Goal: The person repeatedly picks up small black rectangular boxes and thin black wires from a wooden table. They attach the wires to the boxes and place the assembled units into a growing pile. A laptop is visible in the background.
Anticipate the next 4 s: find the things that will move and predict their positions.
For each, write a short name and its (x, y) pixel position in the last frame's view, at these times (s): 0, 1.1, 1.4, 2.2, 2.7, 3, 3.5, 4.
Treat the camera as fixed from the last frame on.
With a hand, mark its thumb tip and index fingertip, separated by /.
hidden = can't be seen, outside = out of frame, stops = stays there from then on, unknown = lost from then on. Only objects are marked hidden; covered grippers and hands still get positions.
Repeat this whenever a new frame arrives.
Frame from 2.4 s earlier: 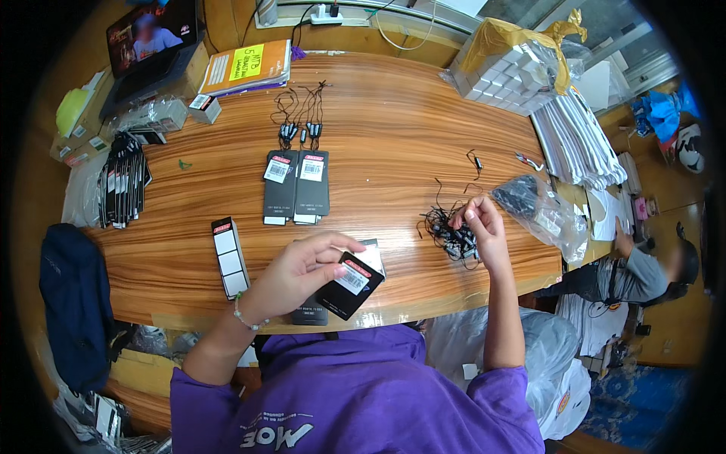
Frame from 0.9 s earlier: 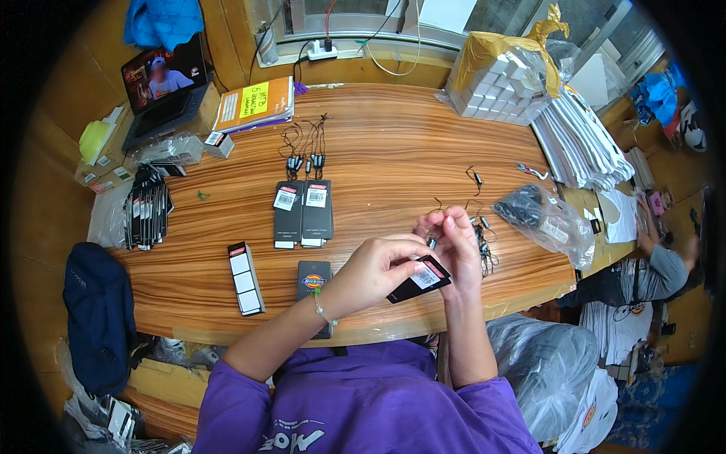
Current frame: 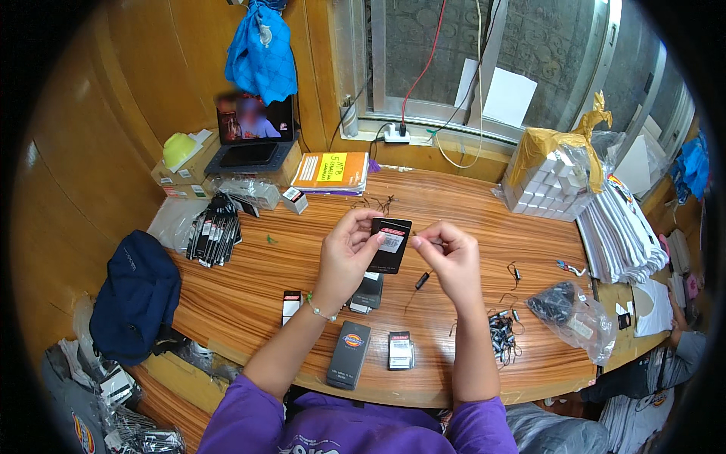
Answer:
black hang tag with barcode card: (388, 246) (388, 245) (389, 248) (396, 244) (396, 232) (404, 233) (413, 234) (394, 239)
black cord with plastic seal: (422, 280) (410, 234) hidden hidden (416, 277) (418, 280) (416, 278) (415, 265)
left hand: (385, 237)/(382, 215) (394, 244)/(400, 229) (390, 244)/(395, 227) (399, 246)/(405, 230) (389, 229)/(395, 210) (396, 236)/(405, 218) (401, 241)/(413, 226) (396, 235)/(402, 223)

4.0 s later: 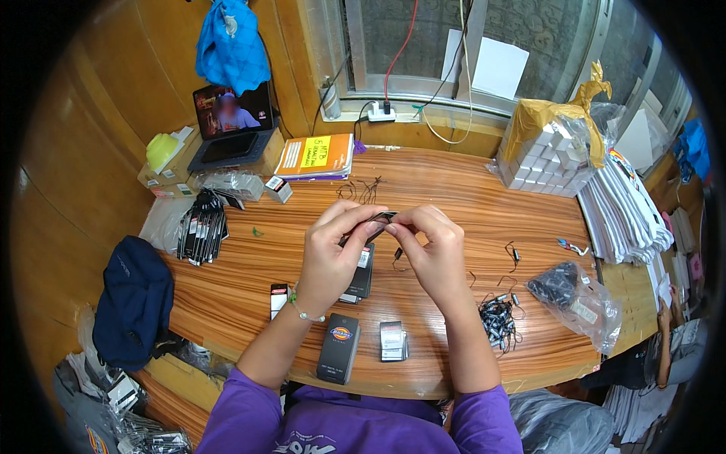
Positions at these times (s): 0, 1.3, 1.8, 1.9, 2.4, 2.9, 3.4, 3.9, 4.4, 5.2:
black hang tag with barcode card: (372, 227) (388, 251) (437, 260) (429, 251) (399, 251) (381, 272) (402, 273) (393, 259) (383, 260) (405, 246)
black cord with plastic seal: (398, 254) (426, 223) (434, 237) (439, 231) (409, 256) (394, 276) (405, 249) (391, 245) (412, 215) (424, 240)
narrow white label tag: (279, 301) (279, 301) (279, 301) (279, 301) (267, 313) (379, 227) (373, 225) (396, 215) (358, 181) (412, 234)
left hand: (375, 223)/(381, 209) (380, 242)/(382, 237) (288, 283)/(286, 261) (282, 306)/(274, 275) (276, 294)/(275, 278) (391, 233)/(387, 216) (389, 231)/(389, 219) (395, 230)/(398, 217) (395, 232)/(407, 226) (422, 252)/(413, 226)
right hand: (392, 230)/(401, 224) (480, 183)/(468, 186) (475, 198)/(472, 180) (473, 197)/(468, 187) (436, 206)/(432, 199) (405, 228)/(417, 207) (405, 227)/(414, 207) (407, 217)/(413, 200) (423, 200)/(418, 201) (465, 190)/(457, 187)

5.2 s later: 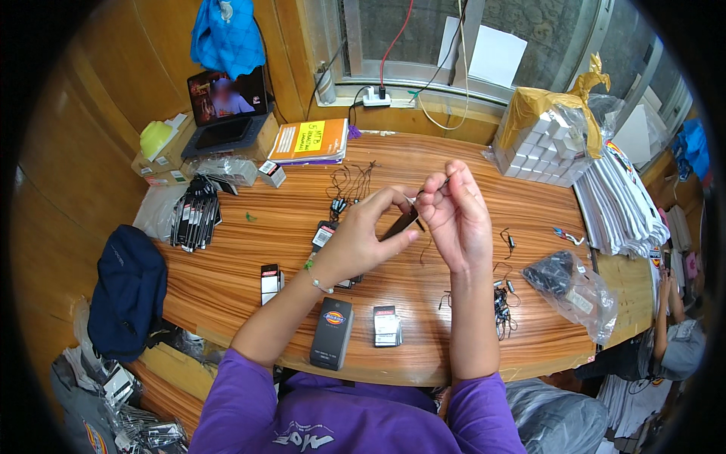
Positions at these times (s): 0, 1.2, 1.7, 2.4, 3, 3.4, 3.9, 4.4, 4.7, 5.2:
black hang tag with barcode card: (399, 227) (406, 270) (410, 269) (392, 267) (371, 256) (383, 240) (327, 241) (329, 250) stops
black cord with plastic seal: (419, 221) (401, 215) (405, 219) (407, 223) (392, 204) (426, 172) (355, 184) (351, 200) (351, 204) (340, 205)
narrow white label tag: (406, 212) (412, 286) hidden hidden hidden (361, 272) (315, 273) (319, 278) (313, 277) hidden
left hand: (417, 234)/(407, 208) (390, 220)/(392, 205) (394, 225)/(398, 212) (388, 225)/(396, 214) (387, 202)/(387, 186) (387, 222)/(387, 190) (328, 228)/(330, 212) (331, 236)/(327, 213) (306, 249)/(300, 219) (327, 330)/(330, 282)
right hand: (461, 172)/(453, 169) (408, 214)/(413, 199) (409, 213)/(417, 198) (410, 221)/(413, 205) (394, 203)/(388, 207) (430, 173)/(415, 178) (364, 157)/(355, 166) (357, 154)/(350, 161) (353, 162)/(350, 165) (369, 179)/(369, 168)

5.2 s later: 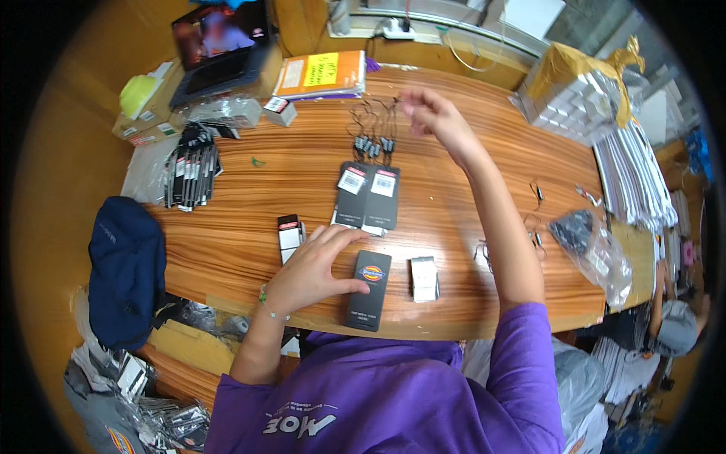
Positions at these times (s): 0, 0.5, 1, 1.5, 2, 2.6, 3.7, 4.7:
black hang tag: (368, 291) (369, 288) (409, 298) (438, 295) (485, 281) (448, 220) (435, 178) (400, 150)
small barcode card: (423, 278) (426, 278) (417, 285) (444, 288) (498, 277) (458, 215) (438, 169) (398, 138)
black cord with plastic seal: hidden hidden hidden (531, 268) (515, 242) (507, 160) (515, 167) (443, 165)
left hand: (366, 288)/(367, 233) (367, 286)/(369, 247) (400, 289)/(406, 258) (432, 286)/(440, 268) (495, 274)/(502, 267) (447, 207)/(453, 196) (428, 168)/(428, 146) (392, 141)/(384, 118)
right hand: (408, 116)/(405, 104) (433, 279)/(437, 256) (450, 281)/(459, 270) (526, 271)/(531, 265) (528, 234)/(531, 226) (564, 136)/(564, 127) (553, 116)/(547, 106) (432, 133)/(432, 132)

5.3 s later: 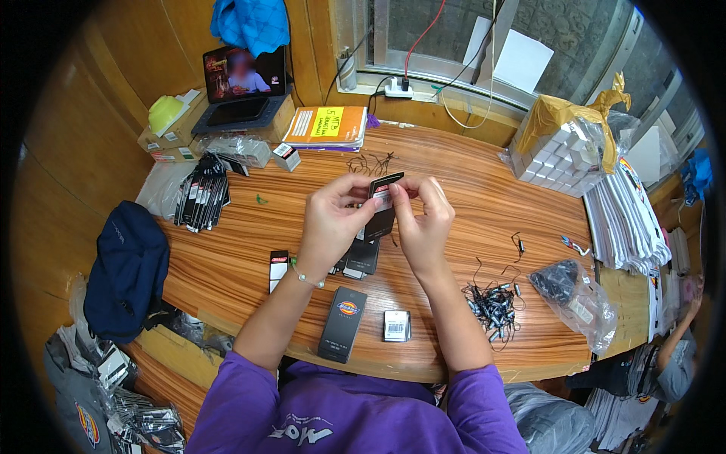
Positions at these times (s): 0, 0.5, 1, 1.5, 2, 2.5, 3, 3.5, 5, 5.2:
black hang tag: (381, 209) (359, 180) (355, 188) (432, 249) (456, 232) (430, 228) (407, 250) (424, 248) (430, 218) (421, 203)
small barcode card: (382, 196) hidden hidden hidden hidden hidden hidden hidden (425, 212) hidden
black cord with plastic seal: (395, 236) (386, 208) (377, 182) (399, 195) (423, 210) (448, 228) (412, 200) (415, 199) (443, 187) (430, 189)
narrow white label tag: (278, 270) (278, 270) (278, 270) (279, 278) (280, 285) (278, 282) (391, 207) (394, 203) (401, 222) (404, 204)
left hand: (381, 199)/(381, 184) (364, 188)/(366, 173) (353, 184)/(363, 176) (349, 237)/(347, 192) (269, 270)/(276, 246) (280, 256)/(277, 242) (395, 197)/(390, 186) (401, 199)/(399, 186) (397, 216)/(397, 208) (408, 215)/(405, 202)
right hand: (396, 187)/(401, 187) (394, 185)/(399, 183) (384, 178)/(381, 184) (443, 163)/(434, 167) (464, 169)/(458, 164) (474, 179)/(480, 160) (419, 199)/(429, 178) (421, 198)/(432, 178) (482, 169)/(477, 168) (480, 170)/(475, 167)

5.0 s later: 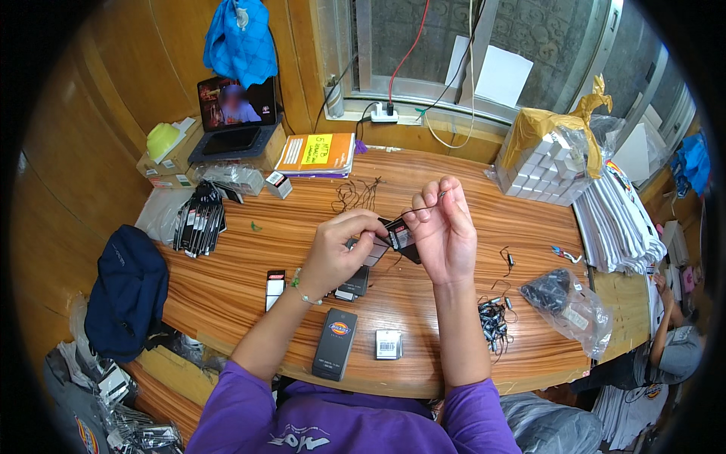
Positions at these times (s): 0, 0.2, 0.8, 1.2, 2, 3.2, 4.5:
black hang tag: (406, 241) (397, 227) (402, 260) (385, 245) (391, 267) (404, 252) (345, 242)
black cord with plastic seal: (416, 210) (406, 213) (377, 217) (380, 216) (387, 233) (431, 194) (374, 201)
narrow white label tag: (378, 246) (378, 229) (386, 257) (377, 248) (387, 272) (385, 251) (328, 255)
left hand: (377, 240)/(376, 232) (388, 238)/(383, 226) (367, 215)/(372, 204) (369, 221)/(377, 207) (367, 234)/(383, 225) (409, 247)/(395, 221) (345, 226)/(357, 214)
right hand: (453, 190)/(449, 189) (451, 191)/(447, 189) (394, 224)/(397, 206) (395, 226)/(404, 205) (392, 233)/(405, 213) (413, 197)/(405, 201) (461, 142)/(450, 158)

